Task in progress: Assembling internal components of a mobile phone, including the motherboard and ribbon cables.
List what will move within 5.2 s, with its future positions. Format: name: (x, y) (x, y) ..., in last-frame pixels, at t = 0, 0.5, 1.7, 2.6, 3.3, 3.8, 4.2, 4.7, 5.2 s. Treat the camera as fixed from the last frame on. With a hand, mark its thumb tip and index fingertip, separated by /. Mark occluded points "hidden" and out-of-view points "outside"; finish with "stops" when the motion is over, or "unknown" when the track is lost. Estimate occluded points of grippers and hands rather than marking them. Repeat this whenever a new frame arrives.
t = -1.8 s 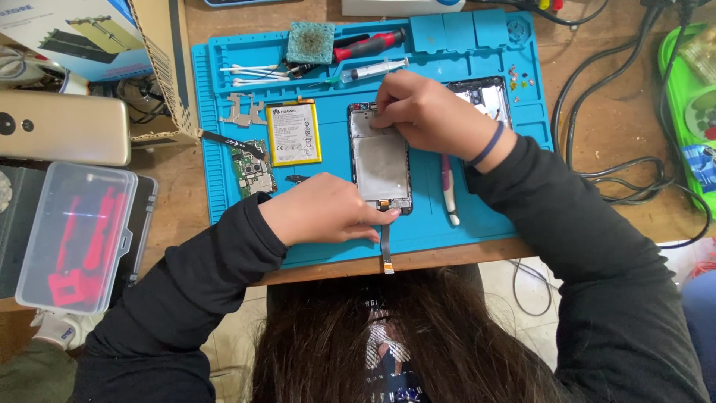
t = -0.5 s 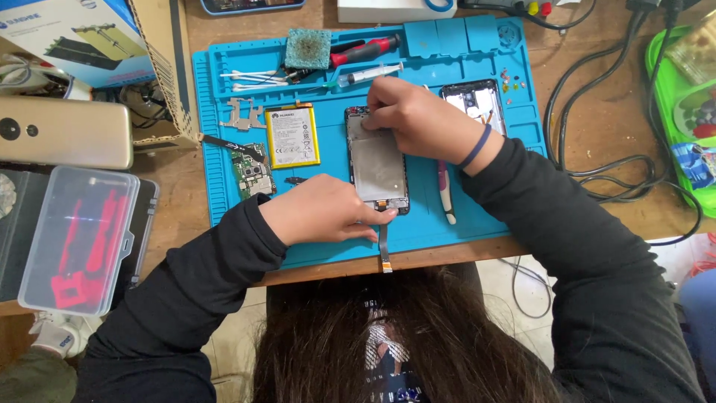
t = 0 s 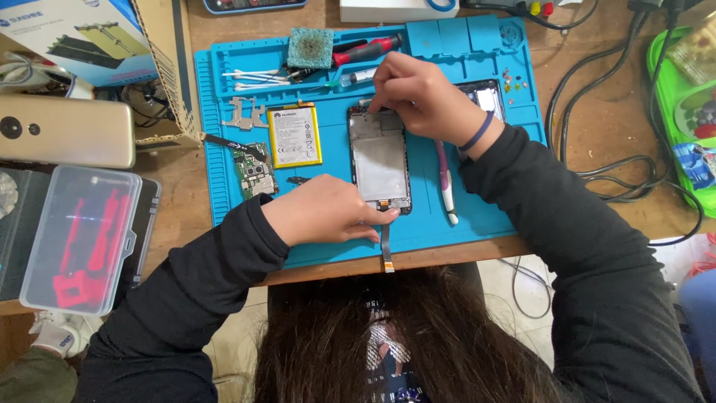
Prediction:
white cotton swab: (375, 104) (372, 128) (373, 145) (372, 139) (370, 141) (391, 106) (388, 137) (390, 129) (390, 131)
right hand: (389, 94)/(372, 108) (378, 133)/(374, 134) (369, 141)/(369, 143) (369, 142)/(374, 145) (367, 143)/(370, 145) (388, 119)/(392, 117) (387, 137)/(383, 142) (388, 133)/(389, 138) (390, 137)/(393, 141)

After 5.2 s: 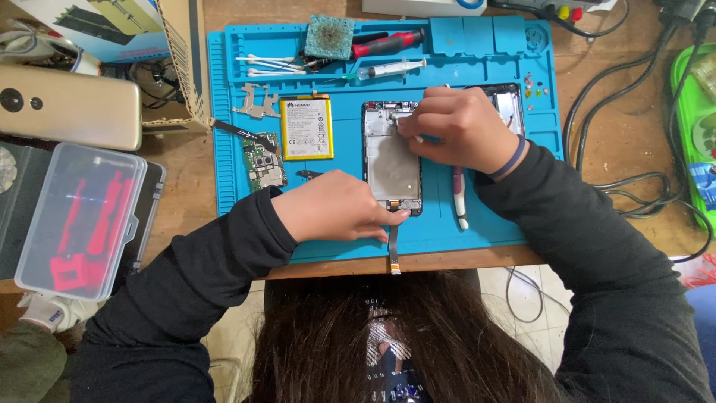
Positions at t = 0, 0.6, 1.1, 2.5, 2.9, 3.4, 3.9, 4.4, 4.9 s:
right hand: (407, 135)/(410, 139) (402, 134)/(403, 138) (401, 134)/(402, 138) (403, 116)/(403, 120) (408, 133)/(407, 133) (410, 126)/(412, 133) (414, 133)/(412, 134) (417, 126)/(414, 129) (419, 131)/(414, 136)

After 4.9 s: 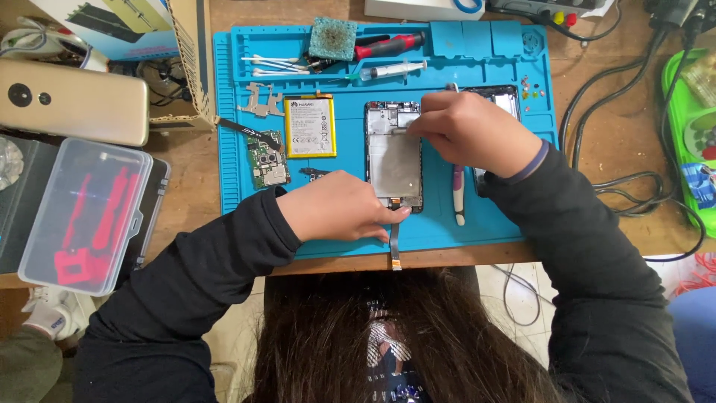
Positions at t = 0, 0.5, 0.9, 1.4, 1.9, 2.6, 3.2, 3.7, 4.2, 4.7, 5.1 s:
white cotton swab: (405, 131) (429, 109) (408, 156) (390, 143) (389, 146) (375, 137) (378, 136) (382, 145) (384, 138) (378, 143) (376, 137)
right hand: (420, 130)/(414, 135) (435, 114)/(432, 114) (424, 159)/(421, 161) (405, 147)/(403, 148) (400, 145)/(400, 146) (380, 138)/(383, 139) (389, 150)/(390, 151) (391, 153)/(390, 156) (392, 146)/(391, 148) (389, 149)/(388, 151) (386, 145)/(387, 149)

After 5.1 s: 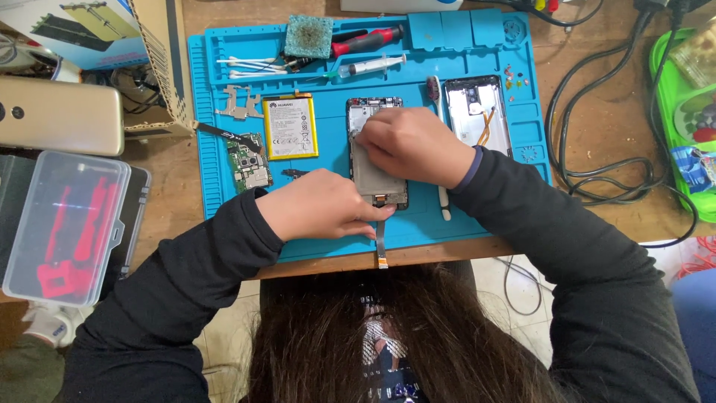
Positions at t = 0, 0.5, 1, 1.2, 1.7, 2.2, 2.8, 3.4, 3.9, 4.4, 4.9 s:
left hand: (374, 234)/(388, 217) (375, 235)/(387, 219) (374, 236)/(383, 223) (375, 240)/(382, 221) (379, 243)/(380, 224) (381, 240)/(370, 226) (371, 242)/(388, 210) (372, 241)/(390, 210) (371, 242)/(389, 210) (379, 239)/(382, 218) (378, 240)/(382, 221)
right hand: (368, 142)/(369, 146) (367, 140)/(369, 144) (374, 171)/(374, 172) (370, 154)/(370, 155) (378, 190)/(370, 194) (370, 187)/(366, 189) (415, 185)/(413, 193) (403, 125)/(415, 129) (412, 182)/(415, 185) (400, 185)/(394, 190) (392, 188)/(393, 192)

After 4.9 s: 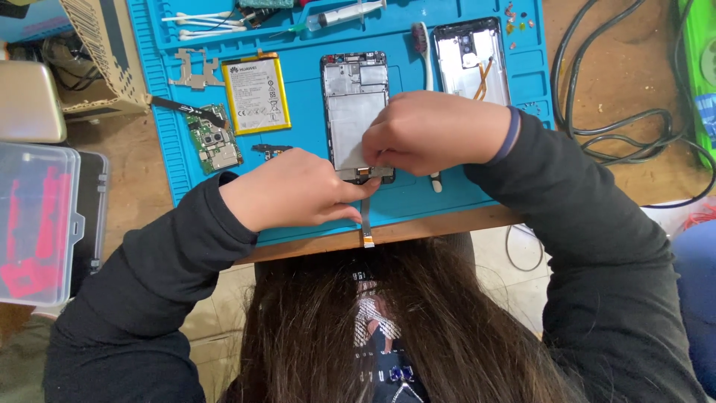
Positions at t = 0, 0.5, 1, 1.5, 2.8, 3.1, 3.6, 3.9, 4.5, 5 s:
white cotton swab: hidden hidden (336, 102) (337, 98) (340, 97) (342, 144) (351, 116) (357, 99) (380, 98) (384, 153)
left hand: (360, 220)/(365, 198) (357, 218)/(374, 186) (355, 218)/(374, 187) (356, 218)/(375, 187) (361, 220)/(371, 192) (360, 220)/(368, 198) (357, 219)/(375, 187) stops
right hand: (374, 161)/(376, 166) (380, 111)/(368, 112) (346, 110)/(350, 108) (345, 114)/(342, 103) (359, 113)/(354, 114) (363, 148)/(356, 151) (353, 117)/(346, 112) (377, 105)/(371, 99) (408, 106)/(388, 98) (413, 164)/(396, 159)

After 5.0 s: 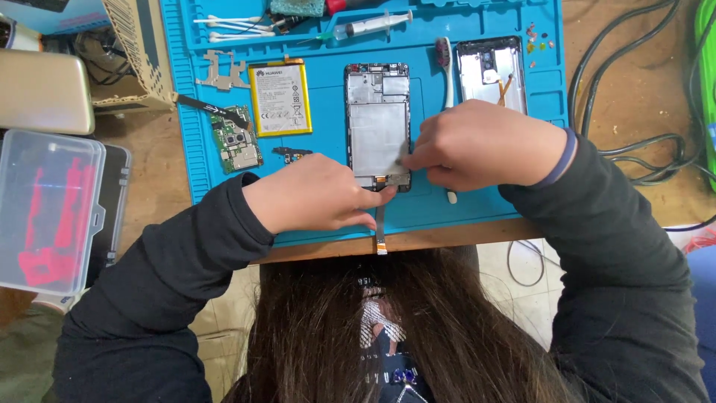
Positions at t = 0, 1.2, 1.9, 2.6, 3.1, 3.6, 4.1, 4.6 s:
white cotton swab: (402, 161) (414, 125) (414, 127) (407, 134) (407, 125) (407, 135) (402, 132) (396, 139)
right hand: (430, 173)/(412, 168) (434, 126)/(407, 123) (425, 131)/(403, 128) (412, 149)/(404, 139) (412, 140)/(410, 134) (406, 143)/(403, 130) (409, 137)/(395, 131) (402, 148)/(392, 146)

